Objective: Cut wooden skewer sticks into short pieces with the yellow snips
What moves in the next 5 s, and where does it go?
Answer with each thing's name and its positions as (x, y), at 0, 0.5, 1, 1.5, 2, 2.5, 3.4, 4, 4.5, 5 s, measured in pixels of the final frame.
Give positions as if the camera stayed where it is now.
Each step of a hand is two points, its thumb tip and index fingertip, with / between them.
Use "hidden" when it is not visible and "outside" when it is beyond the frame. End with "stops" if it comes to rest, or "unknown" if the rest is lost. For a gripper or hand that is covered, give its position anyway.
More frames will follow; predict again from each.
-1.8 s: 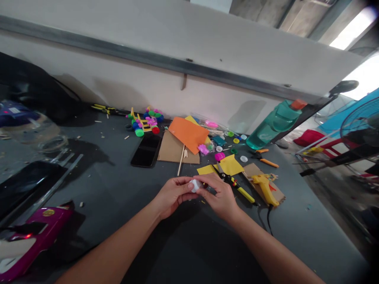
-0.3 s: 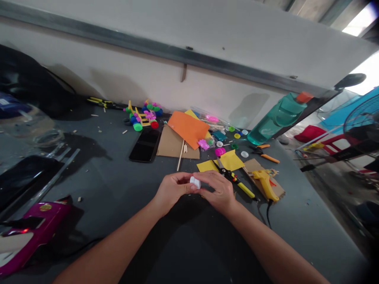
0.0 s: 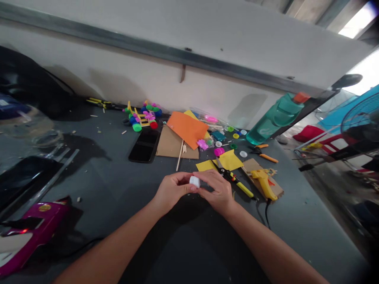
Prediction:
white bottle cap: (192, 181) (192, 181) (192, 183) (189, 178) (189, 178) (191, 179) (192, 181) (186, 170) stops
white bottle cap: (197, 182) (198, 182) (197, 185) (194, 179) (194, 178) (197, 180) (197, 182) (205, 171) stops
yellow hot glue gun: (263, 181) (263, 181) (263, 181) (263, 181) (263, 181) (263, 181) (263, 181) (263, 181) (263, 177) (307, 169)
yellow and black snips: (229, 175) (229, 175) (229, 175) (221, 173) (225, 162) (230, 168) stops
left hand: (197, 188)/(197, 177) (196, 182)/(198, 177) (196, 185)/(198, 179) (193, 179)/(194, 174) (193, 178)/(194, 174) (196, 183)/(194, 175) (197, 186)/(195, 178) (188, 172)/(187, 166) (185, 169)/(186, 167) (181, 167)/(187, 171)
right hand: (195, 187)/(192, 176) (194, 189)/(194, 175) (194, 190)/(192, 178) (213, 186)/(222, 164) (223, 168)/(228, 158) (197, 185)/(194, 174) (199, 185)/(193, 176) (205, 175)/(205, 168) (259, 180)/(271, 181) (285, 180)/(280, 170)

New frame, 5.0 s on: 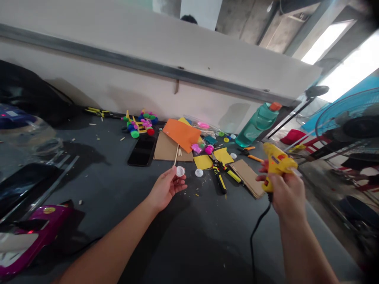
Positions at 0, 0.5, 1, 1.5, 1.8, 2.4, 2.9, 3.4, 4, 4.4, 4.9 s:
white bottle cap: (180, 171) (185, 175) stops
yellow hot glue gun: (277, 163) (216, 183) stops
left hand: (177, 168)/(182, 172) (183, 173)/(187, 171) (186, 176)/(189, 174) (187, 176)/(192, 179) (186, 175)/(191, 179) (186, 177)/(188, 175) (188, 179)/(189, 174) (188, 179)/(189, 174) stops
right hand: (263, 175)/(260, 167) (213, 190)/(205, 192) (213, 192)/(206, 197) (211, 193)/(207, 202) (210, 193)/(208, 205) (211, 191)/(210, 204) (211, 193)/(209, 206) (210, 194)/(209, 207) (210, 192)/(209, 205) stops

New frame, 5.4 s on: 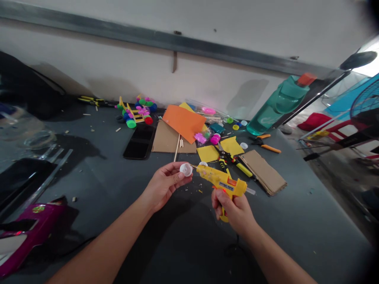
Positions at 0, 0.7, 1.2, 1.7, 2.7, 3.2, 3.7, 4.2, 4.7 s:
left hand: (185, 173)/(187, 165) (180, 170)/(181, 162) (182, 171)/(184, 166) (180, 169)/(181, 163) stops

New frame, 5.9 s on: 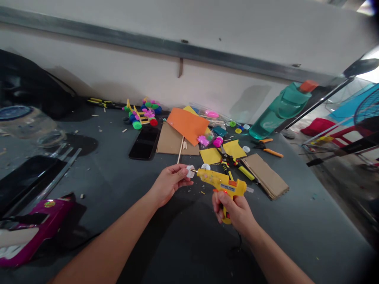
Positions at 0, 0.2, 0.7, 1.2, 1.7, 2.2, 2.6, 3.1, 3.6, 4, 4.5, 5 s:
white bottle cap: (190, 171) (190, 171) (191, 171) (190, 171) (187, 166) (186, 165) (186, 165) (187, 167) (189, 169) (190, 172) stops
left hand: (189, 169)/(191, 169) (189, 169)/(191, 168) (189, 171)/(191, 168) (189, 170)/(191, 167) (186, 168)/(187, 163) (184, 166)/(185, 162) (184, 166)/(185, 162) (185, 167)/(188, 163) (186, 168)/(189, 166) (188, 170)/(192, 168) stops

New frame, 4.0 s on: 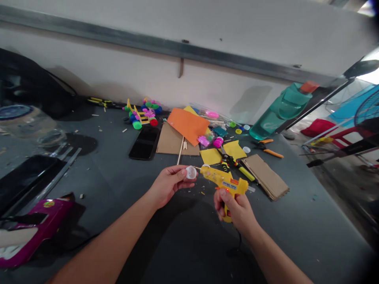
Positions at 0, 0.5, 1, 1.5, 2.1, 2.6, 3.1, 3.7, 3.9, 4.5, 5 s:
white bottle cap: (191, 173) (191, 173) (191, 174) (190, 172) (192, 175) (191, 174) (188, 170) (186, 167) (186, 166) (189, 171) (185, 167)
yellow hot glue gun: (226, 183) (226, 185) (226, 185) (227, 184) (225, 186) (226, 185) (226, 184) (224, 184) (223, 184) (277, 170) (296, 177)
left hand: (188, 171)/(193, 169) (188, 171)/(192, 169) (189, 171)/(193, 169) (187, 168)/(192, 170) (189, 169)/(194, 174) (188, 170)/(194, 173) (185, 168)/(190, 167) (184, 167)/(187, 163) (183, 167)/(186, 162) (188, 171)/(191, 166) (186, 168)/(186, 164)
right hand: (219, 189)/(219, 206) (218, 192)/(217, 208) (218, 191)/(219, 209) (219, 190)/(218, 206) (218, 193)/(218, 210) (218, 192)/(219, 208) (218, 190)/(219, 208) (216, 191)/(218, 208) (217, 191)/(218, 209) (294, 177)/(268, 187) (292, 188)/(300, 179)

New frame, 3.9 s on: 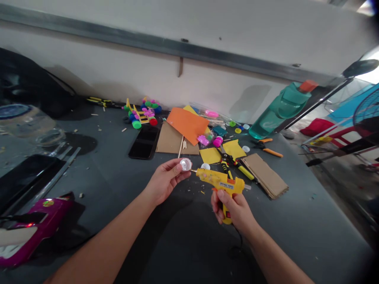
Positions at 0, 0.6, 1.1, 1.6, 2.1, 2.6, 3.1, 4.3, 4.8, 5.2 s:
white bottle cap: (185, 165) (188, 169) (185, 166) (186, 167) (186, 166) (188, 167) (190, 171) stops
white bottle cap: (205, 166) (205, 166) (205, 166) (205, 166) (205, 167) (205, 168) (200, 163) (192, 169) stops
yellow hot glue gun: (223, 183) (275, 168) (294, 175) (271, 178) (274, 186) stops
left hand: (183, 166)/(185, 161) (187, 170)/(190, 165) (185, 167)/(185, 163) (186, 166)/(187, 163) (185, 166)/(186, 163) (185, 166)/(188, 164) (189, 172)/(190, 167) stops
right hand: (217, 190)/(217, 207) (293, 175)/(267, 185) (291, 186)/(299, 178) (262, 185)/(273, 179) (205, 168)/(203, 162) (207, 170)/(201, 163) (201, 168)/(204, 162) (194, 174)/(191, 164) (194, 175)/(190, 167) (194, 175)/(190, 169)

